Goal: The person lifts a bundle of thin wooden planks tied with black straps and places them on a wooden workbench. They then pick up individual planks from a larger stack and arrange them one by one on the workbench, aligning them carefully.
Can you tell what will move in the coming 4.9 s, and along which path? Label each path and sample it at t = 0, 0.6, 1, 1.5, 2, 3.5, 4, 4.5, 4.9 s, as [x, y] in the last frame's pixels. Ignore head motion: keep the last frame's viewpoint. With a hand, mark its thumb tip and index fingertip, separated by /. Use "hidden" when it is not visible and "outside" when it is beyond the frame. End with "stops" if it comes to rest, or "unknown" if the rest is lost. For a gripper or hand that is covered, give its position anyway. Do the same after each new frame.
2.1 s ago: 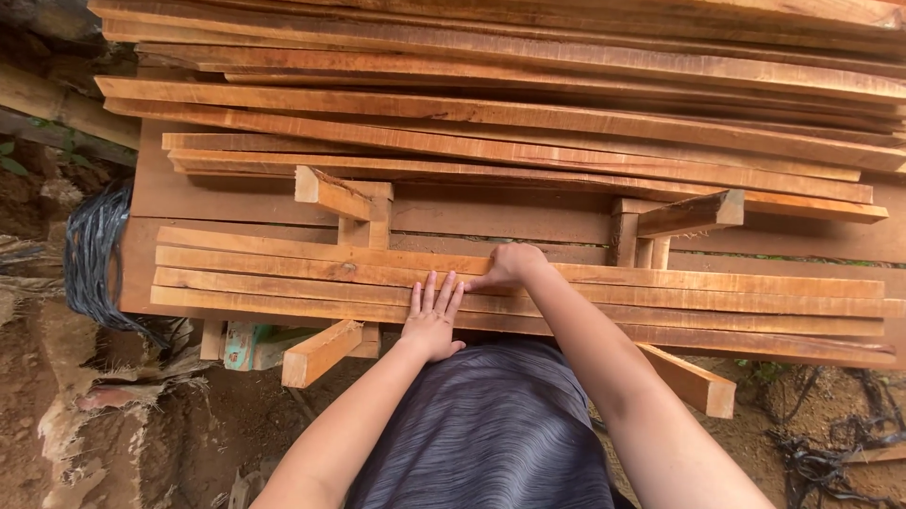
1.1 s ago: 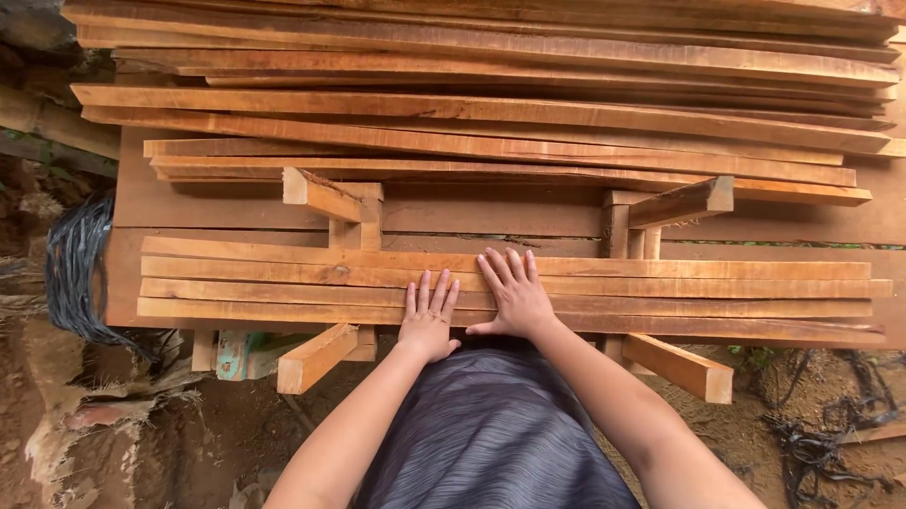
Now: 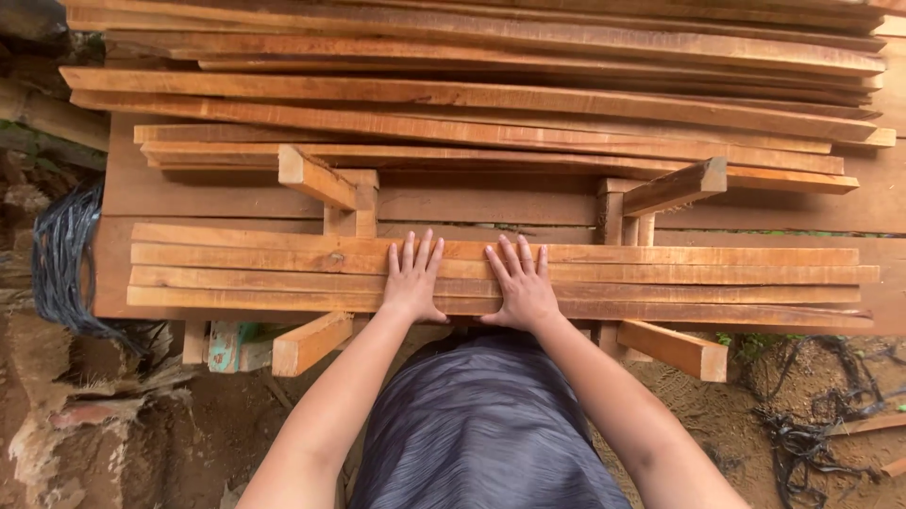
orange plank with pointed end: [474, 95] [474, 95] [474, 95] [474, 95] [474, 95] [474, 95] [474, 95] [502, 89] [499, 95]
row of thin wooden planks: [493, 280] [502, 278] [508, 275] [506, 275] [497, 272] [491, 265] [496, 259] stops
left hand: [442, 324]/[437, 241] [441, 323]/[441, 242] [442, 323]/[441, 243] [440, 323]/[444, 243] [432, 318]/[435, 239] [466, 318]/[458, 233] [456, 156]/[439, 130] [456, 119]/[427, 90] [450, 96]/[433, 104]
right hand: [482, 323]/[490, 248] [485, 323]/[491, 246] [476, 301]/[497, 232] [498, 326]/[512, 243] [489, 318]/[495, 240] [484, 262]/[523, 252] [528, 143]/[543, 127] [553, 117]/[577, 94] [559, 102]/[575, 100]

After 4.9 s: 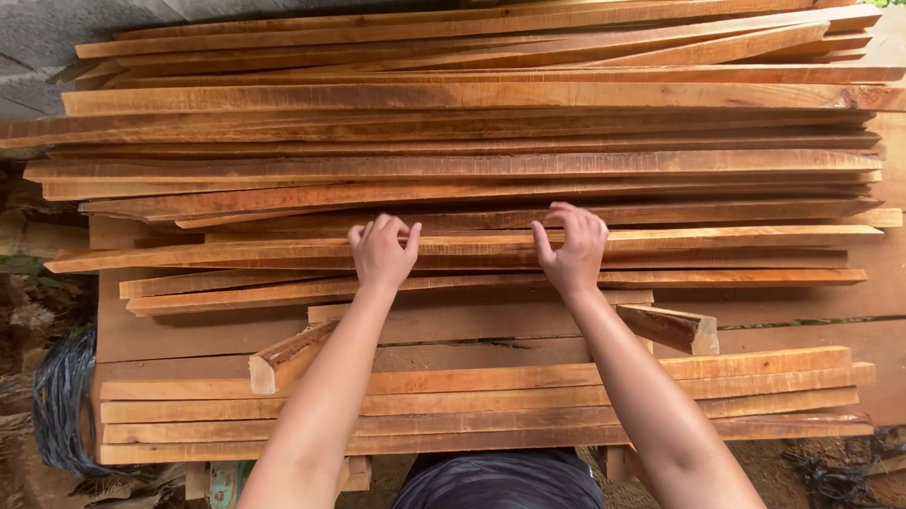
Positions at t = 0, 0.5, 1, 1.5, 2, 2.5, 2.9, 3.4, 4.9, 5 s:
dark-edged wooden plank: [460, 165] [465, 184] [482, 223] [488, 476] [487, 488] [480, 434] [480, 427] [481, 432] [476, 435] [475, 438]
left hand: [421, 227]/[405, 233] [424, 202]/[395, 165] [413, 240]/[390, 212] [444, 467]/[419, 436] [453, 482]/[431, 454] [441, 429]/[431, 403] [440, 427]/[440, 390] stops
right hand: [533, 226]/[549, 222] [526, 191]/[550, 148] [551, 230]/[571, 198] [531, 466]/[540, 427] [530, 483]/[535, 451] [514, 436]/[517, 409] [504, 427]/[507, 400] [501, 431]/[501, 402] [481, 434]/[483, 404] [483, 431]/[483, 403]

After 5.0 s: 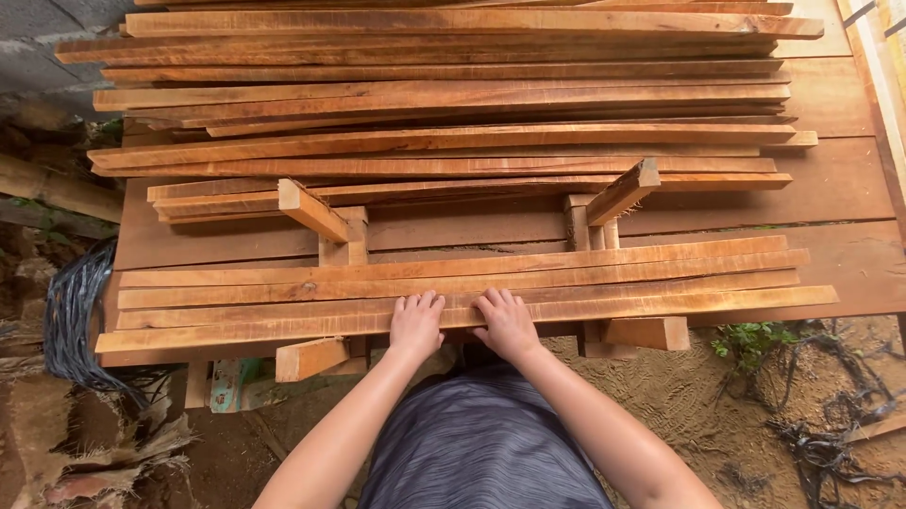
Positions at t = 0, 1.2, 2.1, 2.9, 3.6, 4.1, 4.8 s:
light orange plank with reddish knot: [473, 21] [473, 21] [473, 21] [473, 21] [473, 21] [471, 42] [464, 83]
left hand: [439, 336]/[439, 297] [441, 338]/[437, 296] [453, 332]/[448, 304] [463, 328]/[460, 309] [449, 71]/[428, 43] [402, 70]/[390, 30] [408, 122]/[399, 82]
right hand: [475, 333]/[474, 305] [466, 331]/[474, 307] [467, 306]/[481, 281] [461, 277]/[495, 265] [492, 62]/[516, 17] [503, 69]/[511, 31] [511, 119]/[524, 80]

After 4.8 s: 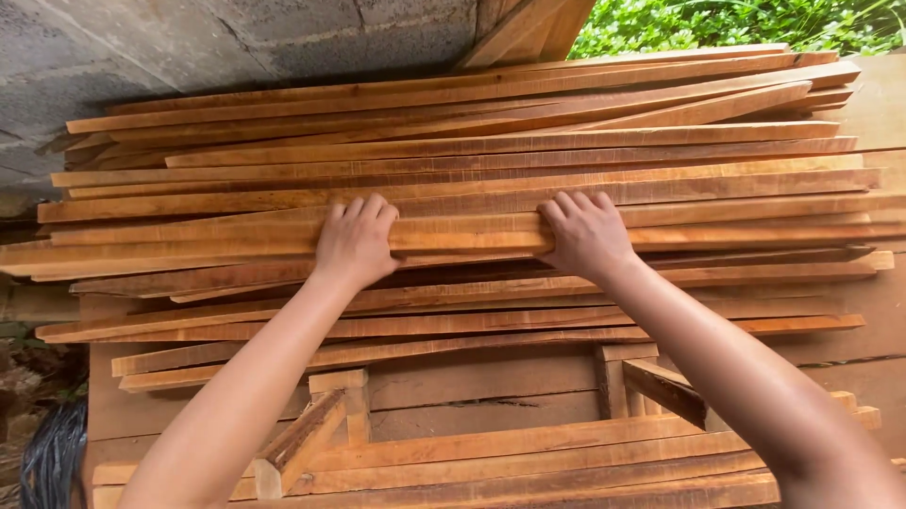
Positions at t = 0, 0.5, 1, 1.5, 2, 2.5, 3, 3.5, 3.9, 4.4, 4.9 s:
long brown wooden plank: [453, 206] [452, 207] [466, 266] outside [483, 464] [486, 479] [492, 474] [482, 476] [479, 481] [482, 485] [481, 472]
light orange plank with reddish knot: [470, 233] [490, 325] stops
left hand: [403, 262]/[390, 214] [382, 225]/[375, 192] [387, 273]/[385, 249] [428, 461]/[427, 450] [447, 453]/[447, 425] [462, 467]/[437, 427] [462, 470]/[435, 424] [464, 478]/[438, 420] [462, 486]/[448, 394] [464, 485]/[449, 394] [460, 479]/[449, 400]
right hand: [530, 259]/[545, 208] [538, 222]/[560, 179] [547, 262]/[575, 229] [532, 483]/[544, 439] [505, 460]/[521, 431] [503, 473]/[517, 438] [502, 469]/[517, 437] [500, 476]/[514, 447] [499, 478]/[515, 449] [503, 479]/[517, 449] [505, 469]/[518, 441]

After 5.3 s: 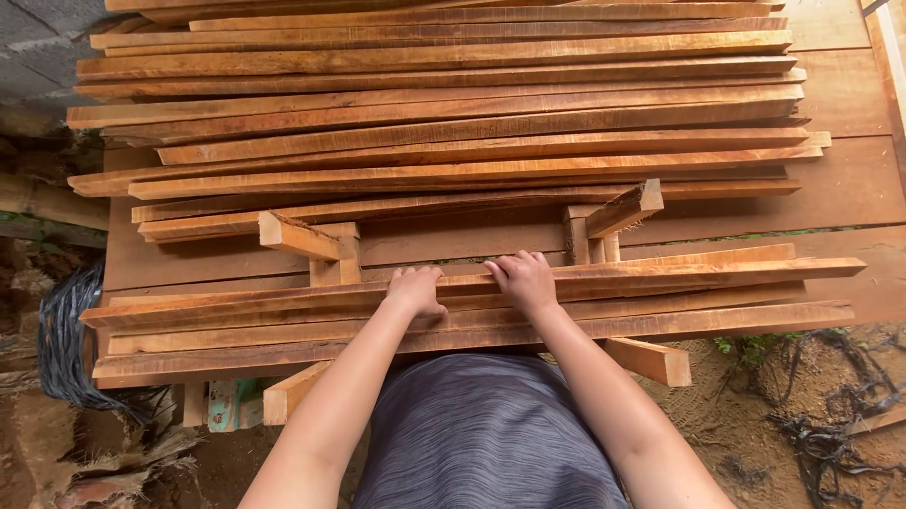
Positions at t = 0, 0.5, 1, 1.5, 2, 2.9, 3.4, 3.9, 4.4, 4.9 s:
long brown wooden plank: [473, 287] [469, 282] [466, 282] [468, 318] [467, 319] [473, 260] [474, 252] stops
light orange plank with reddish knot: [474, 171] [474, 171] [474, 171] [474, 171] [474, 171] [474, 171] [474, 171] [478, 165] [463, 155] [460, 275]
left hand: [443, 314]/[439, 272] [445, 308]/[434, 276] [437, 301]/[429, 277] [444, 340]/[431, 307] [462, 338]/[433, 270] [443, 279]/[438, 253] [438, 272]/[425, 249] [414, 210]/[398, 177] [390, 198]/[393, 175] [378, 311]/[363, 272]
right hand: [488, 264]/[499, 266] [485, 296]/[492, 272] [483, 294]/[488, 269] [489, 324]/[496, 302] [482, 328]/[492, 303] [482, 269]/[491, 245] [493, 266]/[506, 247] [502, 197]/[509, 168] [512, 191]/[515, 165] [493, 296]/[505, 265]

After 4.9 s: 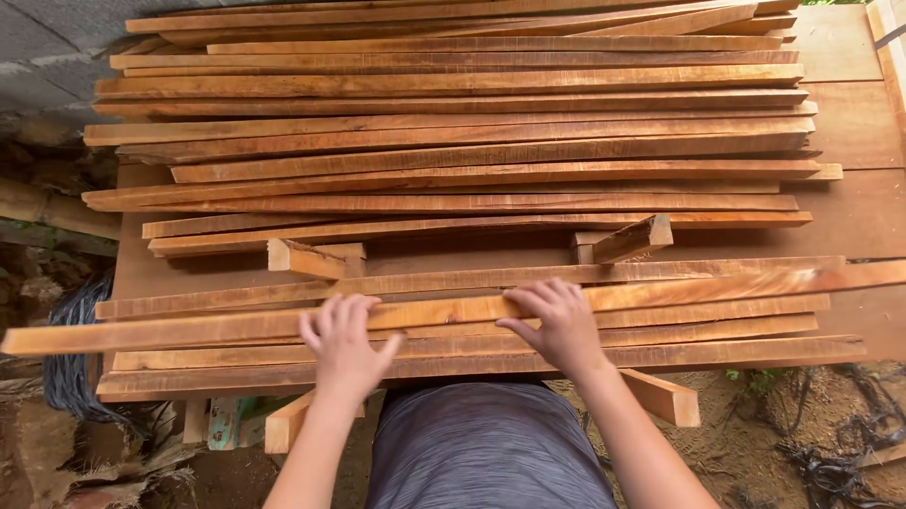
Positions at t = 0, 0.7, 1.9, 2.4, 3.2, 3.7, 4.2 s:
light orange plank with reddish knot: [467, 310] [475, 333] [474, 337] [469, 349] [468, 339] stops
left hand: [384, 335]/[371, 297] [447, 350]/[433, 316] [453, 361]/[430, 320] [452, 370]/[428, 329] [451, 371]/[430, 332] [453, 371]/[431, 330] [453, 369]/[430, 323]
right hand: [498, 326]/[510, 295] [484, 342]/[491, 320] [483, 348]/[490, 327] [480, 354]/[489, 332] [480, 350]/[489, 333] [476, 345]/[481, 326] [479, 344]/[480, 324]

